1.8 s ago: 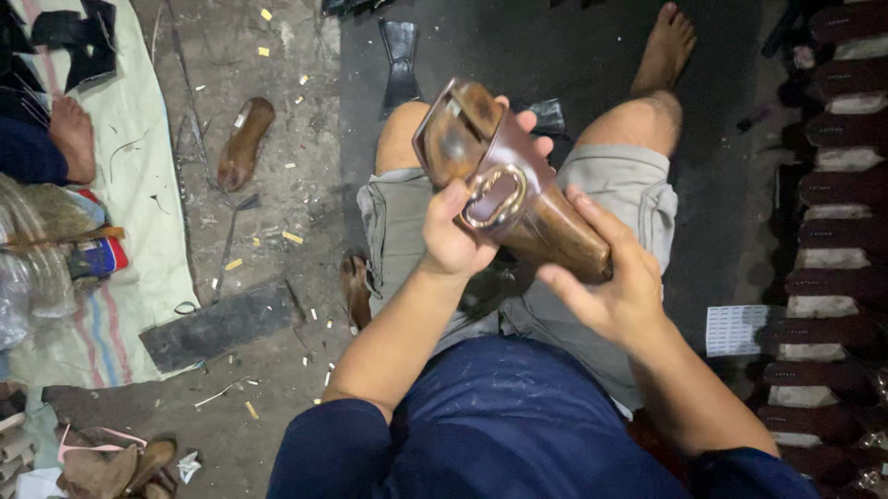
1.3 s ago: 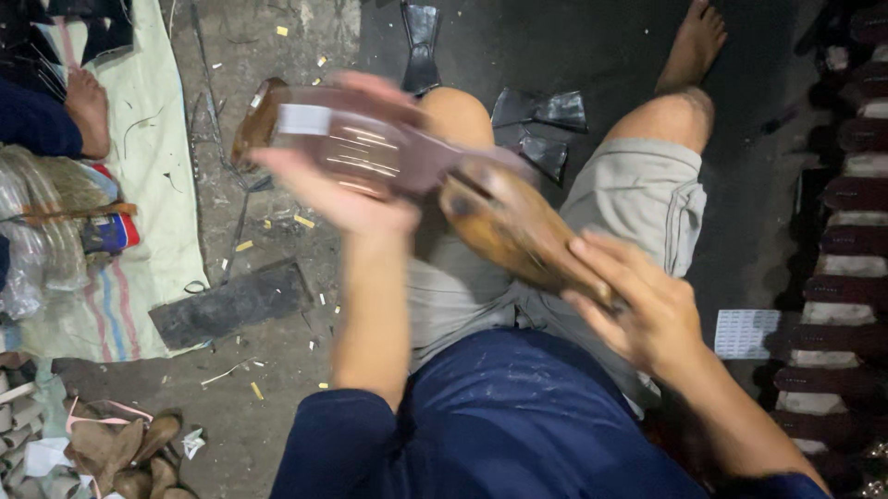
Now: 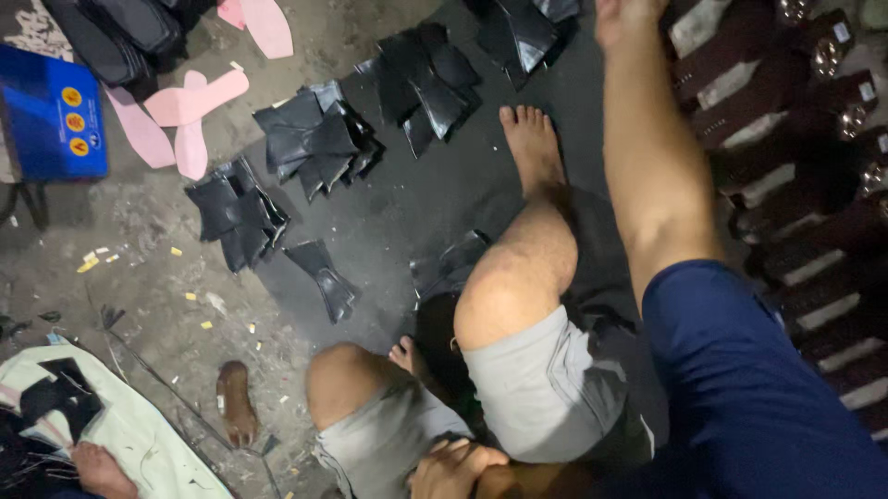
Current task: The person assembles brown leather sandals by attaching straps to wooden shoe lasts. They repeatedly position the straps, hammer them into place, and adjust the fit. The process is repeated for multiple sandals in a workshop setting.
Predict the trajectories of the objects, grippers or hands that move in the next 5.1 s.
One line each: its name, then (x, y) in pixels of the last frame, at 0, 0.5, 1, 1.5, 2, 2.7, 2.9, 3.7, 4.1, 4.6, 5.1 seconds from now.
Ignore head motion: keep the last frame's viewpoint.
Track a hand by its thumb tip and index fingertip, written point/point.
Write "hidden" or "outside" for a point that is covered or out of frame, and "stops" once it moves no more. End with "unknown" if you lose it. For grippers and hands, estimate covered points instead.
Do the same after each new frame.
wooden shoe last: (527, 482) (524, 470) outside outside outside outside (398, 474) (404, 473) (456, 498) outside outside
brown sandal insole: hidden hidden (370, 447) (362, 484) (421, 426) (377, 400) (362, 385) (373, 377) (445, 384) (453, 439) (466, 469)
brown leather strap with gold buckle: hidden hidden (430, 288) (430, 288) (430, 288) (435, 302) (450, 297) (448, 307) (498, 259) (556, 338) (558, 417)
left hand: (505, 484)/(499, 447) (495, 466)/(497, 448) (326, 439)/(364, 373) outside/(362, 436) (379, 481)/(464, 467) (392, 456)/(385, 414) (372, 434)/(362, 404) (385, 424)/(365, 392) (444, 440)/(428, 399) (469, 496)/(449, 442) outside/(471, 464)

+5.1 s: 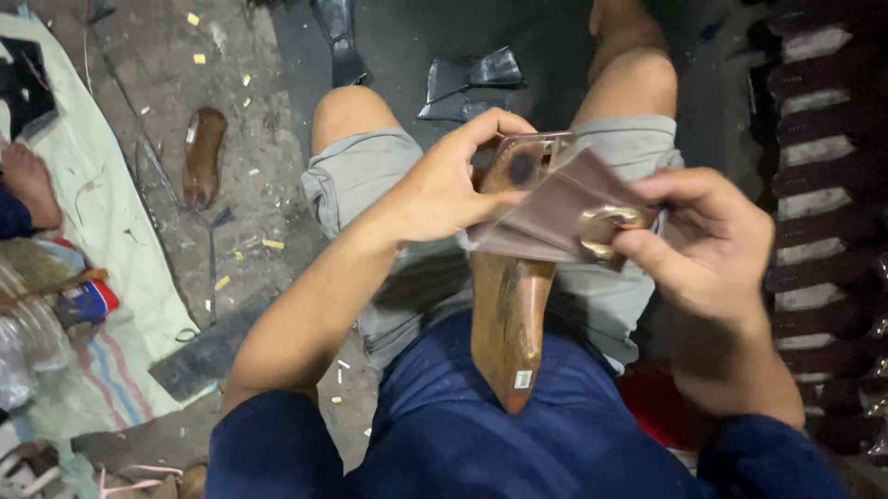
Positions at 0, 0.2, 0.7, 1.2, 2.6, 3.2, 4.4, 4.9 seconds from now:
wooden shoe last: (515, 277) (519, 277) (523, 271) (527, 258) (537, 266) (578, 298) (583, 308) (578, 320)
brown sandal insole: (534, 139) (544, 147) (546, 142) (555, 136) (558, 152) (615, 202) (544, 285) (533, 308)
brown leather strap with gold buckle: (583, 222) (528, 268) (517, 236) (527, 228) (523, 248) (574, 260) (593, 257) (593, 277)
left hand: (531, 218)/(534, 149) (537, 218)/(539, 157) (525, 235)/(544, 157) (525, 227)/(549, 151) (520, 254)/(538, 160) (565, 244)/(553, 229) (555, 228)/(573, 243) (546, 275)/(558, 289)
right hand: (642, 231)/(666, 186) (571, 264)/(576, 211) (547, 223)/(584, 183) (590, 225)/(594, 219) (590, 221)/(570, 205) (625, 256)/(602, 220) (643, 237)/(615, 216) (654, 260)/(625, 229)

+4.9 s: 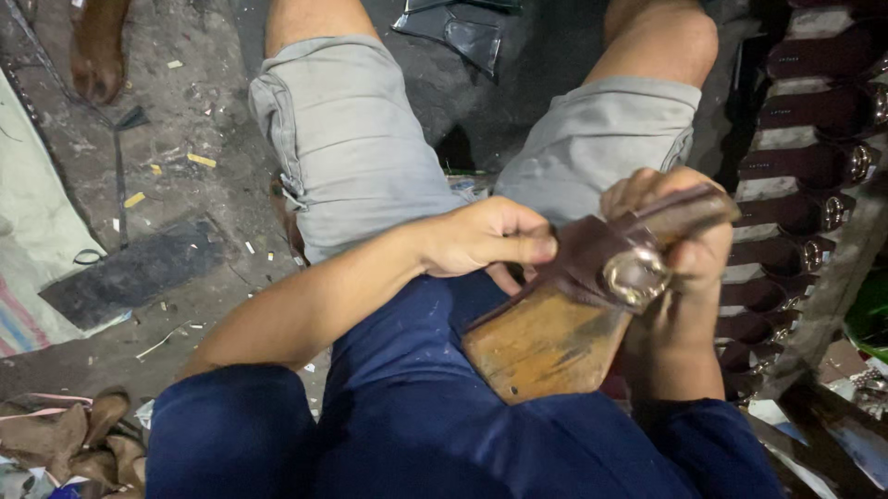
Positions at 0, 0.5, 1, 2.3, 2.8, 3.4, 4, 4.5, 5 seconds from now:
wooden shoe last: (583, 308) (579, 308) (474, 234) (552, 205) (581, 117) (491, 86) (500, 75) (516, 83) (518, 69)
brown sandal insole: (534, 288) (532, 288) (514, 256) (556, 198) (625, 131) (504, 119) (515, 114) (518, 112) (527, 105)
brown leather strap with gold buckle: (617, 270) (606, 268) (485, 188) (557, 194) (661, 86) (542, 133) (558, 122) (562, 130) (571, 119)
cobbler's hammer: hidden hidden hidden hidden hidden hidden hidden (641, 152) (684, 140)
left hand: (544, 249)/(550, 262) (550, 249)/(593, 233) (472, 185)/(499, 150) (532, 168)/(537, 116) (531, 163)/(520, 67) (439, 68)/(406, 24) (457, 70)/(424, 26) (471, 57)/(446, 17) (474, 54)/(445, 11)
right hand: (683, 261)/(649, 216) (663, 256)/(632, 198) (562, 190)/(526, 203) (601, 186)/(585, 141) (687, 138)/(652, 101) (556, 103)/(556, 100) (619, 148)/(632, 130) (628, 210)/(659, 162) (661, 224)/(692, 169)

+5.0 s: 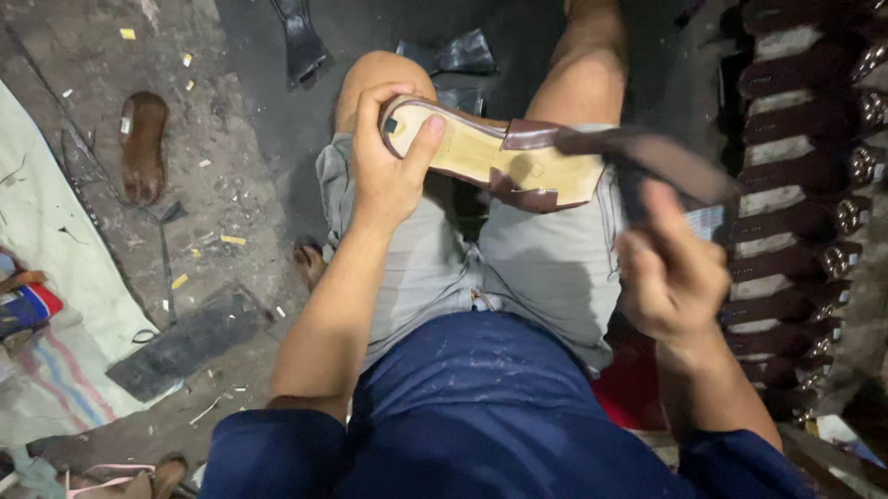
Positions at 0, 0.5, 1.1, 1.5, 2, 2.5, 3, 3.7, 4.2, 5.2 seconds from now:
wooden shoe last: (479, 128) (489, 131) (481, 148) (484, 138) (477, 153) (495, 115) (397, 107) (469, 135) (493, 207) (557, 228)
brown sandal insole: (493, 157) (490, 157) (478, 159) (481, 157) (487, 150) (487, 134) (413, 103) (526, 156) (411, 189) outside
brown leather strap with gold buckle: (534, 164) (526, 167) (516, 177) (520, 173) (526, 165) (530, 149) (415, 84) (587, 156) (506, 269) outside
cobbler's hammer: (641, 169) (721, 219) (574, 217) (588, 204) (694, 251) (554, 185) hidden hidden hidden hidden
left hand: (437, 123)/(407, 91) (442, 125)/(408, 94) (440, 118)/(408, 93) (436, 116)/(407, 92) (438, 113)/(407, 87) (442, 109)/(411, 83) (275, 107)/(280, 84) (553, 210)/(614, 119) (361, 246)/(470, 120) (525, 156)/(524, 142)
right hand: (635, 248)/(653, 194) (586, 238)/(599, 188) (588, 261)/(590, 225) (599, 263)/(614, 227) (621, 265)/(632, 236) (571, 237)/(569, 209) (591, 142)/(598, 121) (648, 140)/(651, 124) (531, 276)/(563, 222) (651, 32)/(634, 10)

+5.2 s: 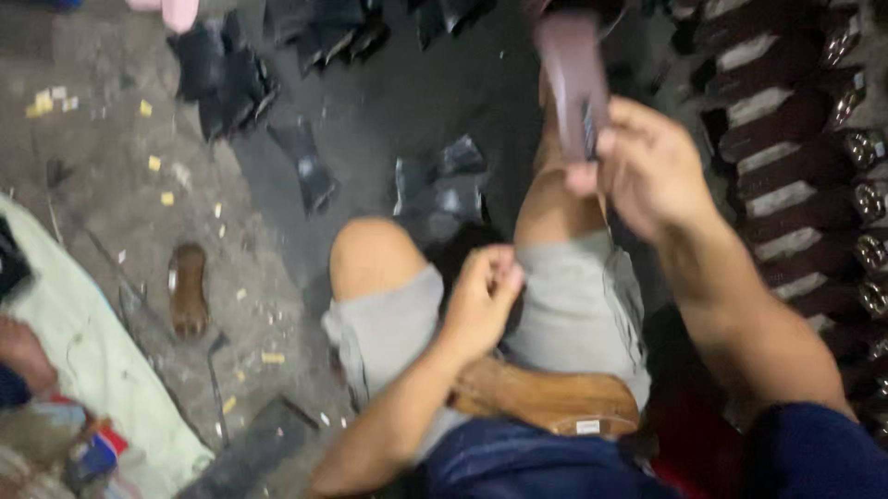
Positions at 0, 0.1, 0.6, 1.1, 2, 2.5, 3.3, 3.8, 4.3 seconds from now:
wooden shoe last: (544, 396) (544, 396) (544, 396) (544, 396) (495, 367) (534, 335) (424, 386) (445, 427) (409, 363)
brown sandal insole: (573, 69) outside hidden hidden outside outside hidden hidden hidden
brown leather strap with gold buckle: (576, 11) hidden hidden hidden outside outside hidden hidden hidden
brown sandal insole: hidden hidden hidden hidden (384, 304) (381, 312) (350, 269) (425, 287) (395, 267)
left hand: (508, 267)/(508, 248) (514, 268)/(506, 269) (484, 253)/(483, 262) (480, 260)/(479, 266) (324, 293)/(384, 254) (323, 307)/(371, 261) (345, 324)/(420, 287) (366, 316)/(390, 323) (390, 307)/(382, 289)
right hand: (608, 143)/(589, 122) outside unknown

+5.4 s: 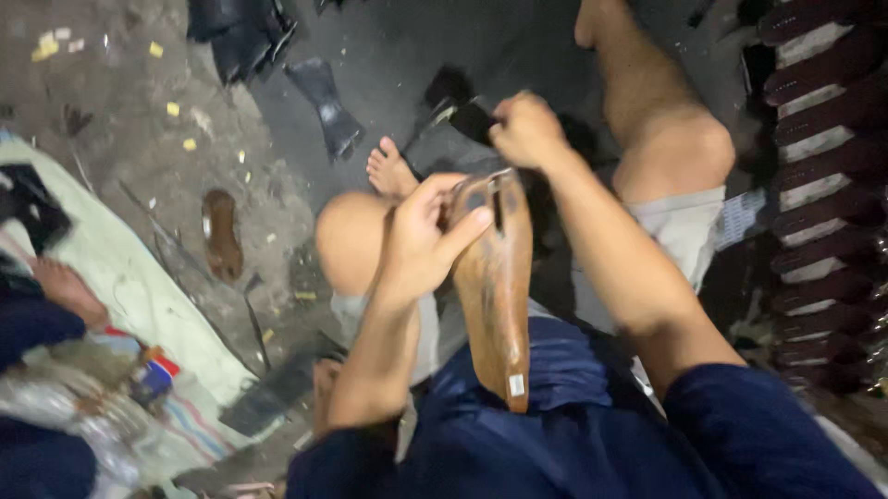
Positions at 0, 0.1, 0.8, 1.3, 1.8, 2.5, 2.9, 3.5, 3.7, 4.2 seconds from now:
wooden shoe last: (494, 284) (507, 297) (520, 378) (524, 378) (528, 376) (531, 392) (525, 393) (530, 394) stops
brown sandal insole: (493, 173) (512, 180) (525, 265) (534, 272) (542, 249) (548, 277) (538, 279) (544, 275) (548, 276) (539, 283)
brown leather strap with gold buckle: (472, 119) (490, 100) (699, 130) outside (538, 371) (530, 368) (526, 362) (526, 337) (526, 338) (516, 362)
left hand: (486, 217)/(478, 187) (500, 223)/(490, 175) (522, 305)/(444, 191) (536, 302)/(522, 237) (525, 301)/(534, 246) (535, 372)/(547, 269) (530, 373)/(544, 261) (524, 376)/(541, 267) (525, 376)/(541, 270) (514, 397)/(522, 280)
right hand: (500, 127)/(503, 120) (544, 112)/(539, 102) (724, 201)/(760, 178) outside (608, 358)/(586, 334) (557, 356)/(594, 284) (553, 341)/(557, 264) (590, 301)/(588, 290) (586, 303)/(589, 292) (582, 304)/(578, 291)

